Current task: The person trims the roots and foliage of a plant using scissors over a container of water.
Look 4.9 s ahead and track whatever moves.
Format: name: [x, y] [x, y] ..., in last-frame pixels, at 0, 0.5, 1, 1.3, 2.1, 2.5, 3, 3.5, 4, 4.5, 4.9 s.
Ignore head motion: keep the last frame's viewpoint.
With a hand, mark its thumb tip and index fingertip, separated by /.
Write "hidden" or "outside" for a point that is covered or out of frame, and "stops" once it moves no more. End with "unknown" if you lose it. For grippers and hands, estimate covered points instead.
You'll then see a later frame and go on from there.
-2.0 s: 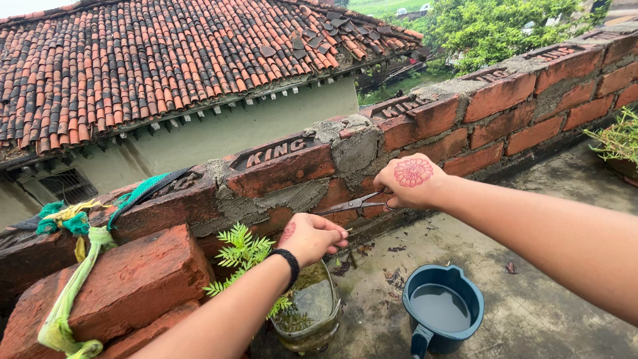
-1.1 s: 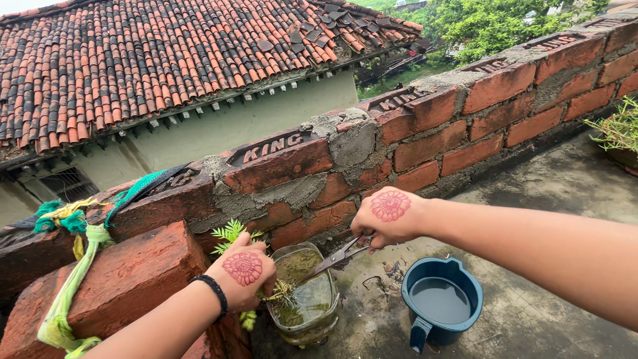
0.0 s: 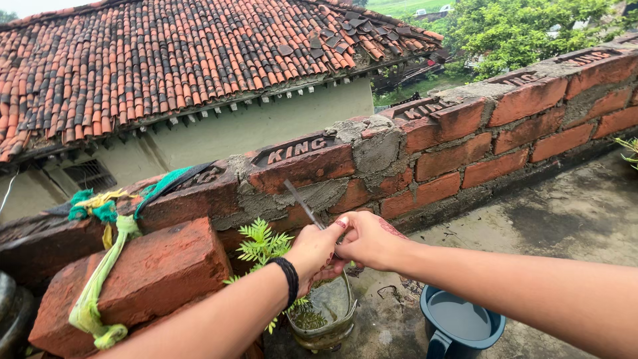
metal scissors: [317, 221] [282, 197] [256, 226] [259, 230] [267, 232] [268, 234] [266, 235] [267, 238] [255, 225] [255, 226] [263, 232]
left hand: [344, 220]/[349, 245] [281, 215]/[293, 215] [261, 251]/[261, 248] [288, 247]/[276, 250] [279, 250]/[282, 251] [281, 252]/[283, 255] [280, 252]/[280, 257] [278, 259]/[278, 264] [270, 241]/[270, 242] [265, 247]/[263, 249] [268, 253]/[274, 247]
right hand: [337, 251]/[334, 244] [328, 218]/[321, 214] [317, 269]/[316, 262] [318, 261]/[316, 256] [382, 274]/[369, 252] [311, 309]/[316, 292] [317, 304]/[317, 299] [362, 280]/[371, 252] [382, 282]/[385, 284] [284, 261]/[282, 254] [286, 256]/[278, 245]

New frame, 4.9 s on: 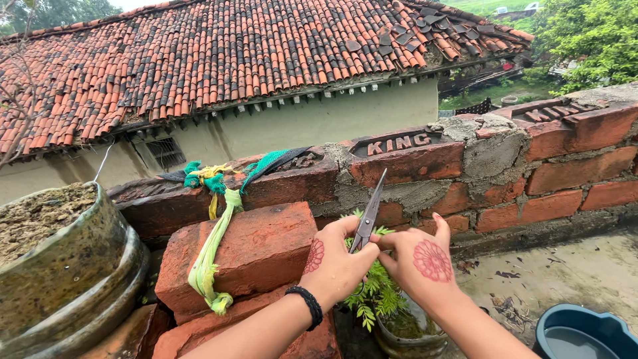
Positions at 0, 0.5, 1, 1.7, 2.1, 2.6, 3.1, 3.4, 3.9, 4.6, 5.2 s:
metal scissors: [366, 222] [360, 219] [356, 218] [341, 250] [340, 250] [341, 251] [343, 250] [374, 232] [417, 237] [408, 238] [391, 216]
left hand: [371, 245]/[374, 240] [369, 241]/[365, 240] [367, 240]/[366, 238] [356, 265]/[354, 262] [354, 264]/[350, 262] [356, 265]/[354, 263] [357, 262]/[356, 263] [387, 249]/[385, 240] [433, 258]/[435, 255] [424, 258]/[427, 256] [413, 230]/[404, 244]
right hand: [379, 251]/[370, 238] [376, 261]/[365, 233] [395, 231]/[396, 227] [366, 259]/[365, 252] [370, 258]/[365, 253] [383, 246]/[382, 242] [385, 233]/[385, 229] [452, 219]/[451, 216] [489, 257]/[487, 252] [499, 243]/[493, 235] [442, 255]/[431, 252]

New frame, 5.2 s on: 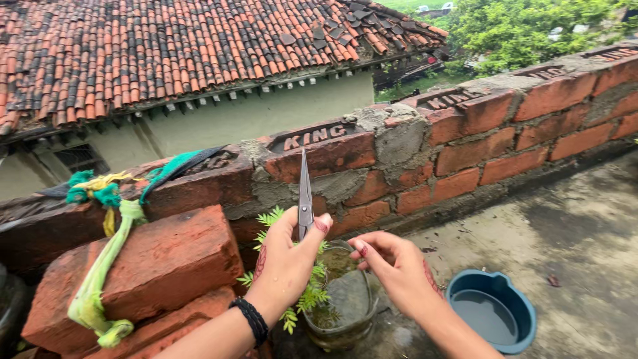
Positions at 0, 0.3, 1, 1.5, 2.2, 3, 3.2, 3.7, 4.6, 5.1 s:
metal scissors: [305, 208] [301, 186] [368, 285] [329, 266] [346, 251] [380, 254] [378, 254] [363, 332] [355, 320] [358, 312]
left hand: [326, 221]/[320, 235] [305, 196]/[320, 197] [291, 255]/[292, 254] [313, 230]/[316, 223] [337, 215]/[342, 212] [375, 225]/[367, 229] [370, 229]/[361, 231] [334, 280]/[324, 270] [332, 271]/[327, 268] [332, 235]/[328, 234]
right hand: [357, 242]/[348, 240] [307, 207]/[296, 222] [368, 300]/[381, 311] [360, 291]/[352, 263] [373, 303]/[367, 270] [408, 299]/[396, 288] [403, 313]/[396, 292] outside outside [382, 349]/[386, 349]

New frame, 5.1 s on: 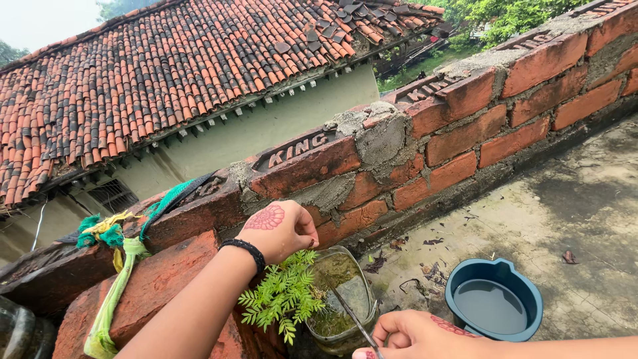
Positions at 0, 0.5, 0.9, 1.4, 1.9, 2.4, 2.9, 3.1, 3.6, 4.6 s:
metal scissors: [352, 315] [339, 307] [338, 309] [353, 312] [423, 246] [407, 242] [349, 342] [355, 358] [339, 349] [346, 345]
left hand: [311, 245]/[309, 244] [324, 253]/[323, 254] [313, 263]/[314, 262] [315, 245]/[324, 250] [377, 237]/[379, 235] [381, 233]/[388, 213] [278, 293]/[267, 294] [258, 327]/[246, 314] [275, 338]/[257, 325] [278, 346]/[270, 341]
right hand: [377, 349]/[383, 349] [345, 348]/[375, 344] [342, 348]/[369, 340] [342, 334]/[367, 335] [408, 259]/[422, 273] [396, 274]/[410, 277] outside outside outside outside

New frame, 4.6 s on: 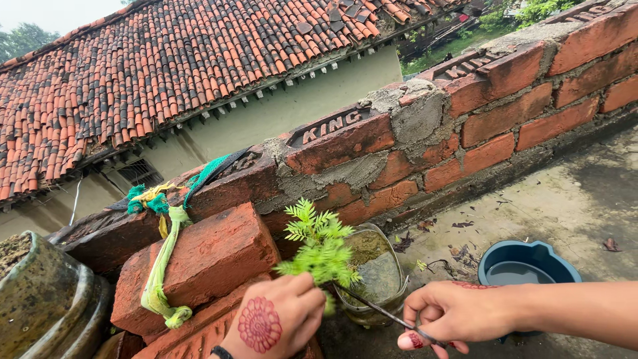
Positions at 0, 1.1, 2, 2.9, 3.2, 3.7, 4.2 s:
metal scissors: [384, 313] [369, 311] [439, 216] [377, 294] [373, 269] [382, 271] [389, 277]
left hand: [319, 311]/[312, 306] [316, 314]/[313, 314] [429, 241]/[431, 226] [312, 278]/[308, 262] [305, 252]/[311, 246] [326, 288]/[327, 277] [322, 275]/[319, 275]
right hand: [405, 344]/[418, 344] [377, 331]/[390, 326] [448, 240]/[476, 229] [425, 331]/[420, 293] [399, 299]/[408, 277] [423, 303]/[428, 277] [432, 309]/[436, 282]

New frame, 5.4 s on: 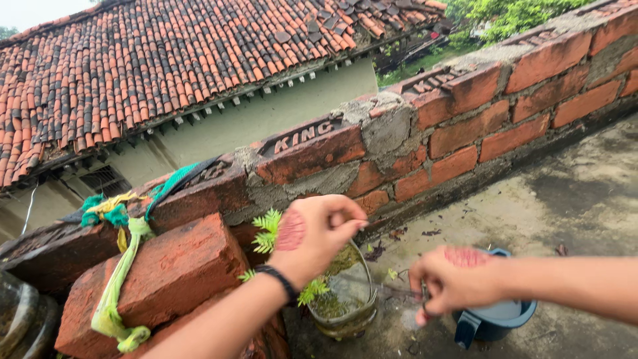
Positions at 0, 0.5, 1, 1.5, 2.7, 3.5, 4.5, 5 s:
metal scissors: [409, 293] [385, 329] [364, 300] [353, 320] [366, 319] stops
left hand: [362, 223]/[362, 218] [379, 224]/[393, 217] [283, 302]/[275, 298] [300, 280]/[295, 281] [415, 225]/[419, 224] [304, 293]/[303, 291] [314, 275]/[312, 276] [406, 247]/[397, 232]
right hand: [421, 328]/[428, 304] [437, 346]/[424, 328] [395, 342]/[405, 313] outside/[392, 328] [404, 352]/[405, 328] [397, 355]/[396, 324] [396, 357]/[402, 325] outside/[406, 326]

